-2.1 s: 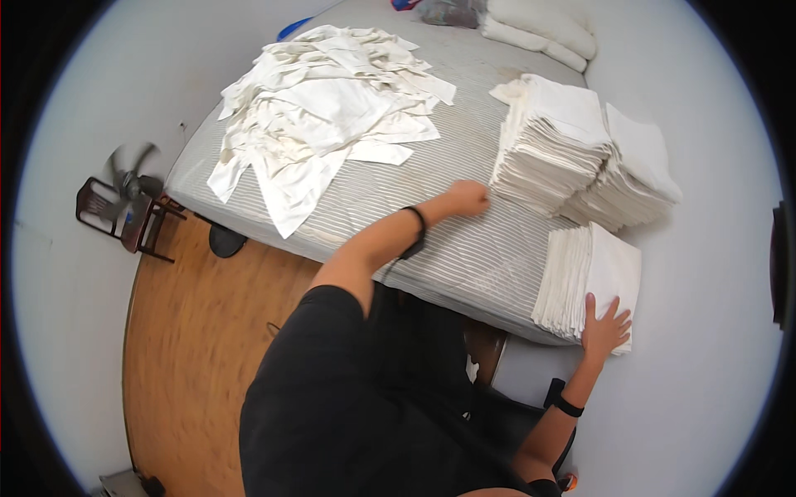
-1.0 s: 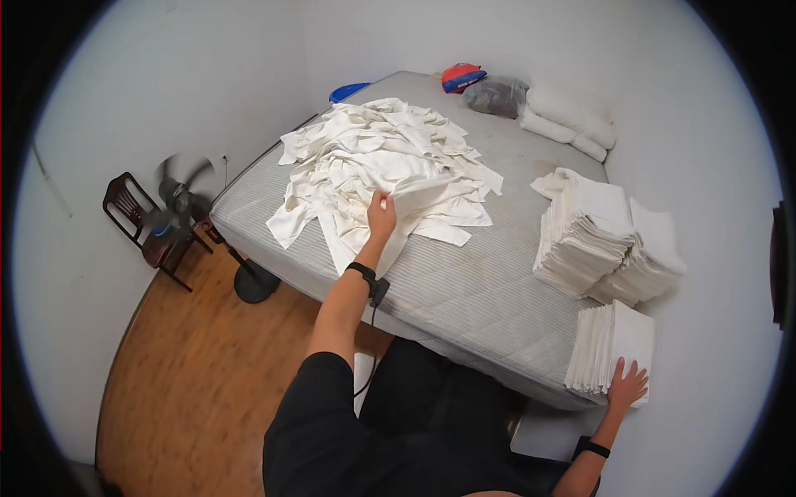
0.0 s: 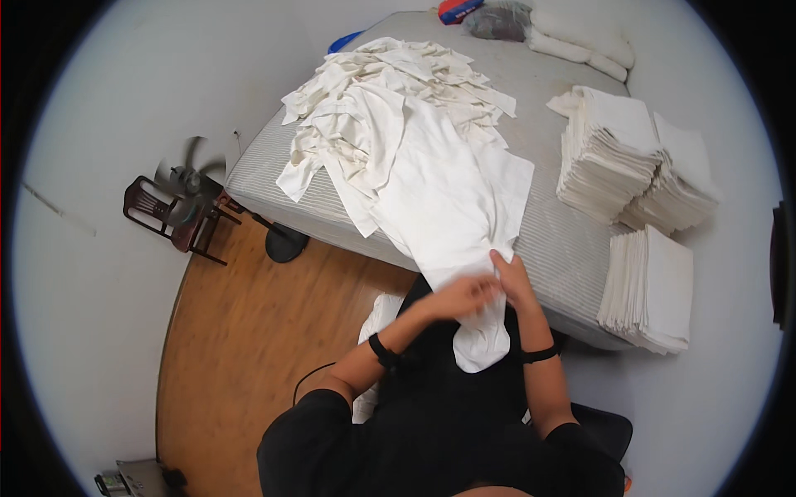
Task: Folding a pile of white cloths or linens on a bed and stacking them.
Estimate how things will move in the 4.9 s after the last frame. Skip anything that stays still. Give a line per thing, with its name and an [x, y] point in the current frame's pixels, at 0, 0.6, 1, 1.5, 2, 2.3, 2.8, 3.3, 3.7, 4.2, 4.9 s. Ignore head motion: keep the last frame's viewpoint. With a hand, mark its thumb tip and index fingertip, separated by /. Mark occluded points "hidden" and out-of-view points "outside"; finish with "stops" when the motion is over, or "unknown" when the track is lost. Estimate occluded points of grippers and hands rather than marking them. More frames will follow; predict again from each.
white cloth: [450, 205] [496, 241] [477, 263] [468, 303] [485, 241] [474, 236] [470, 294] [472, 290] [475, 287] [468, 283] [492, 275]
left hand: [490, 292]/[490, 291] [406, 239]/[402, 229] [327, 245]/[337, 244] [318, 330]/[329, 328] [358, 199]/[362, 196] [376, 246]/[370, 240] [359, 299]/[355, 302] [397, 220]/[386, 212] [371, 207]/[369, 207] [388, 201]/[382, 199] [321, 210]/[322, 202]
right hand: [494, 252]/[491, 251] [542, 325]/[555, 328] [590, 333]/[585, 319] [574, 411]/[557, 404] [599, 260]/[590, 256] [569, 302]/[574, 306] [556, 357]/[559, 364] [576, 284]/[589, 279] [589, 275]/[591, 275] [567, 254]/[569, 257] [624, 284]/[625, 278]

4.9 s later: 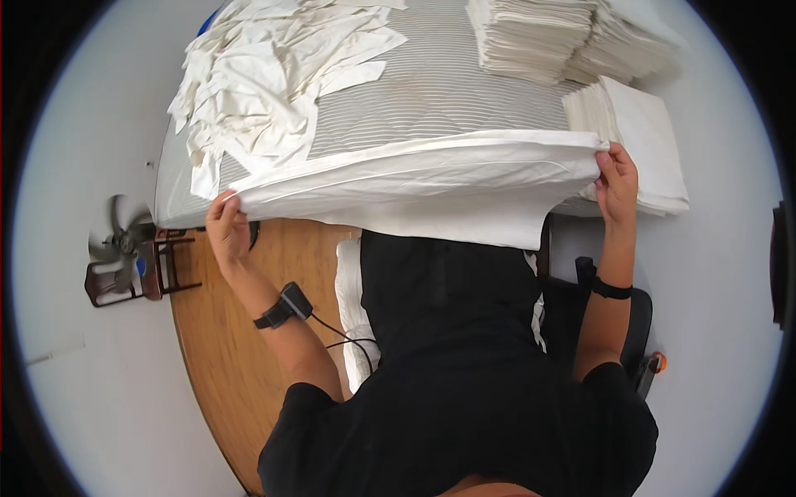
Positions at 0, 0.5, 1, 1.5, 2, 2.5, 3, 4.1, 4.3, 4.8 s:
white cloth: [435, 184] [427, 76] [435, 142] [433, 157] [436, 139] stops
left hand: [233, 199]/[231, 191] [165, 71]/[163, 64] [276, 202]/[279, 194] [285, 187]/[284, 183] [320, 118]/[318, 115] [336, 116]/[322, 107] [342, 152]/[333, 134] [418, 173]/[423, 145] [368, 168]/[377, 144] [288, 156]/[288, 141]
right hand: [596, 150]/[594, 142] [666, 49]/[662, 34] [590, 200]/[587, 193] [585, 169]/[583, 162] [546, 115]/[546, 111] [531, 105]/[534, 96] [533, 139]/[544, 125] [449, 173]/[441, 149] [483, 160]/[471, 140] [576, 137]/[572, 129]

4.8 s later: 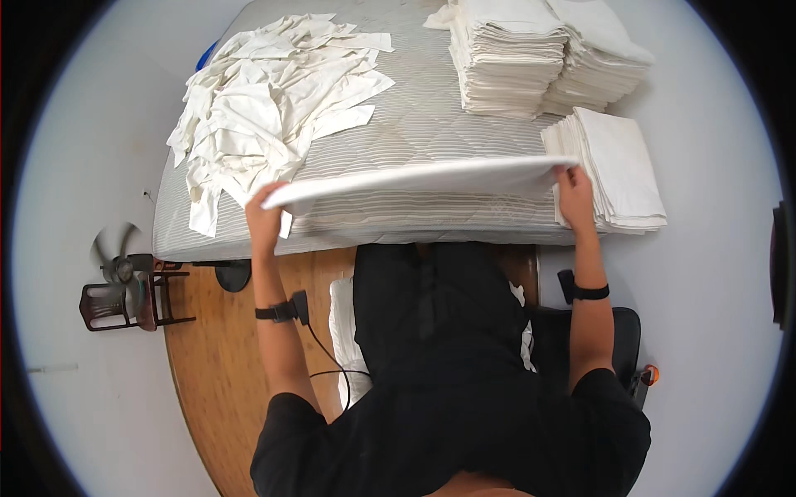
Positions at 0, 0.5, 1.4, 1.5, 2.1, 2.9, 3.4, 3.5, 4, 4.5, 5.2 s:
white cloth: [423, 180] [426, 177] [423, 176] [421, 176] [373, 170] [362, 179] [370, 183] [368, 183] [389, 186] [392, 187] [385, 192]
left hand: [285, 196]/[284, 181] [353, 163]/[348, 146] [315, 195]/[325, 186] [316, 194]/[325, 185] [312, 180]/[324, 181] [315, 188]/[316, 199] [324, 197]/[318, 200] [324, 199]/[318, 206] [391, 156]/[386, 137] [420, 151]/[422, 136] [376, 191]/[365, 166]
right hand: [556, 168]/[552, 161] [486, 149]/[492, 139] [526, 142]/[523, 144] [519, 134]/[516, 136] [318, 170]/[326, 178] [408, 200]/[409, 170] [431, 200]/[420, 179] [432, 201]/[419, 179] [451, 200]/[442, 171] [456, 204]/[450, 175] [408, 185]/[413, 159]

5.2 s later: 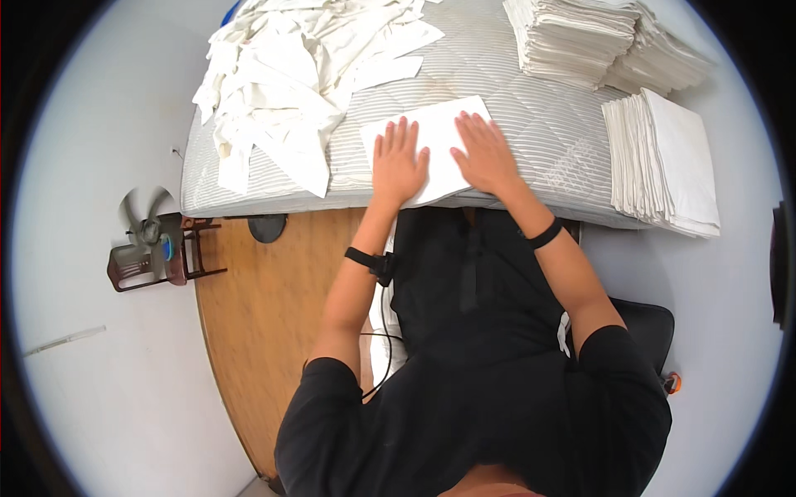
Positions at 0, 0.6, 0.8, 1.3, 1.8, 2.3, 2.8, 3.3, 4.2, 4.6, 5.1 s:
white cloth: [432, 152] [427, 152] [433, 146] [455, 150] [657, 145] [685, 171] [693, 177] [688, 172] [688, 174] stops
left hand: [423, 149]/[411, 122] [389, 151]/[374, 130] [383, 162]/[361, 143] [393, 156]/[386, 149] [579, 65]/[581, 40] [654, 97]/[643, 87] [667, 101]/[659, 93] [667, 112]/[655, 97] [687, 123]/[672, 110] [690, 120]/[677, 104] [695, 159]/[696, 140]
right hand: [457, 146]/[463, 118] [454, 127]/[456, 101] [483, 125]/[489, 103] [502, 132]/[499, 127] [680, 181]/[677, 163] [687, 204]/[679, 196] [695, 216]/[689, 213] [701, 216]/[705, 221] [707, 219]/[698, 234] [707, 218]/[705, 233] [662, 195]/[703, 203]

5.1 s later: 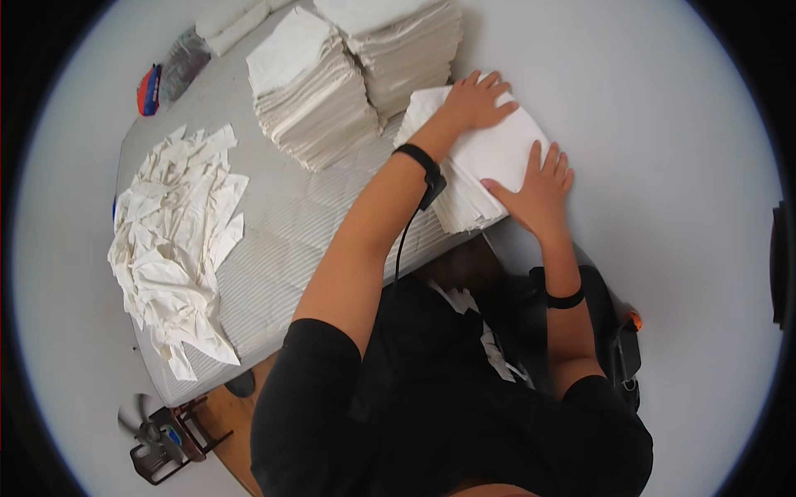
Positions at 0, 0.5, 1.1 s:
white cloth: [488, 147] [490, 142] [485, 119]
left hand: [512, 105]/[506, 83] [513, 111]/[509, 96] [248, 218]/[232, 219]
right hand: [488, 181]/[542, 144] [496, 186]/[537, 146] [511, 151]/[529, 127]

